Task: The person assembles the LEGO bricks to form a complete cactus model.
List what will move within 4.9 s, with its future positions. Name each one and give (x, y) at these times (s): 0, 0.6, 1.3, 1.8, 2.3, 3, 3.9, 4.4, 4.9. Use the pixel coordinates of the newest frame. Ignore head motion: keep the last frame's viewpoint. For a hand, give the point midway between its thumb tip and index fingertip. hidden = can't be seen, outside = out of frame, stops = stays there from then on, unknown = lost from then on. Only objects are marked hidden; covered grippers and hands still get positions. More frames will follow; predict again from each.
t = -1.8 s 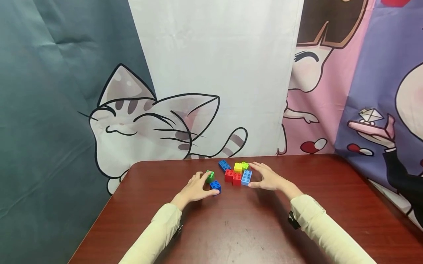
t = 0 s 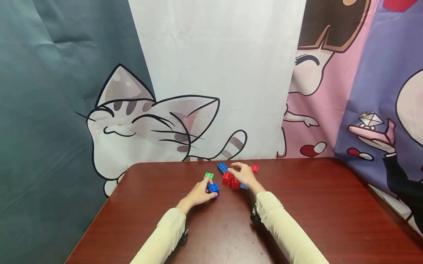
blue square brick: (213, 189) (214, 189) (215, 190) (216, 191) (217, 190) (219, 191) (218, 191) (221, 192) (227, 196)
long dark blue brick: (223, 168) (222, 167) (222, 167) (222, 166) (222, 167) (223, 163) (235, 156) (237, 159) (240, 163)
left hand: (215, 190) (213, 191) (212, 190) (215, 191) (215, 190) (217, 189) (217, 188) (220, 190) (225, 194)
right hand: (230, 168) (227, 165) (225, 165) (224, 167) (224, 170) (224, 164) (235, 157) (237, 159) (240, 164)

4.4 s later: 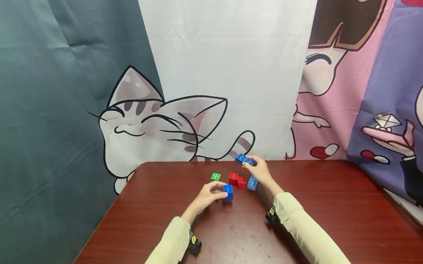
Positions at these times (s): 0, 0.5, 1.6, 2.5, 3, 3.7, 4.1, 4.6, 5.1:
blue square brick: (228, 192) (234, 196) (237, 204) (238, 209) (238, 210) stops
long dark blue brick: (245, 160) (248, 163) (246, 184) (247, 198) (245, 200) (243, 202) stops
left hand: (226, 190) (232, 195) (236, 203) (236, 207) stops
right hand: (244, 160) (247, 165) (245, 185) (245, 198) (243, 200) (241, 201) stops

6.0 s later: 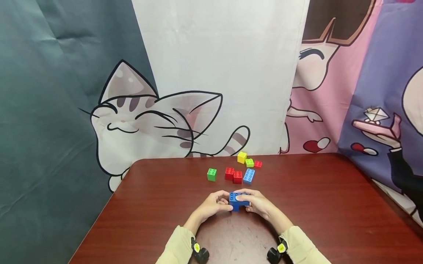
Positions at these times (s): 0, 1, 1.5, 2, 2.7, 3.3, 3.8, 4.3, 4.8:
right hand: (235, 196) (237, 195) (238, 193) (241, 189) (251, 176) (251, 166) (251, 159) stops

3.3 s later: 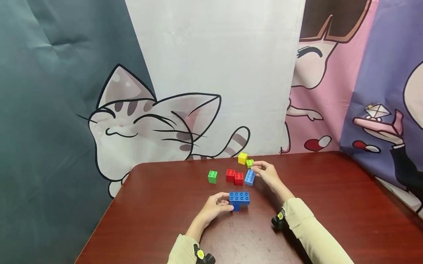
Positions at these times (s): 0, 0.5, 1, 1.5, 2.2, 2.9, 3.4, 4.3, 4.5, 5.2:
lime green square brick: (250, 164) (250, 164) (250, 164) (250, 164) (249, 165) (249, 164) (249, 162) (245, 157) (241, 159) (239, 162)
right hand: (252, 167) (252, 160) (250, 160) (251, 159) (250, 164) (248, 164) (248, 161) (244, 157) (240, 158) (238, 161)

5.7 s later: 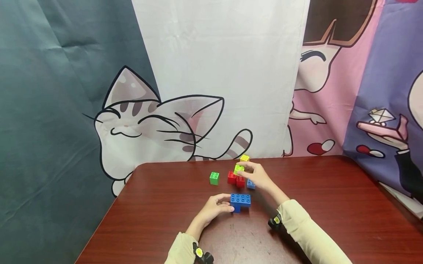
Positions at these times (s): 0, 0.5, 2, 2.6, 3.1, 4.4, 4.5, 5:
lime green square brick: (239, 169) (237, 177) (233, 192) stops
right hand: (237, 169) (234, 176) (230, 192) stops

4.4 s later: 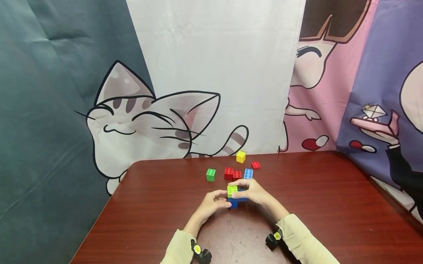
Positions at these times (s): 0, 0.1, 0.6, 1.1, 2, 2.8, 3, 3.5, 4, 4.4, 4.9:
right hand: (230, 191) (230, 191) (230, 191) (230, 191) (230, 192) (229, 192) (230, 191) (238, 183) (247, 178) (252, 176) (254, 178)

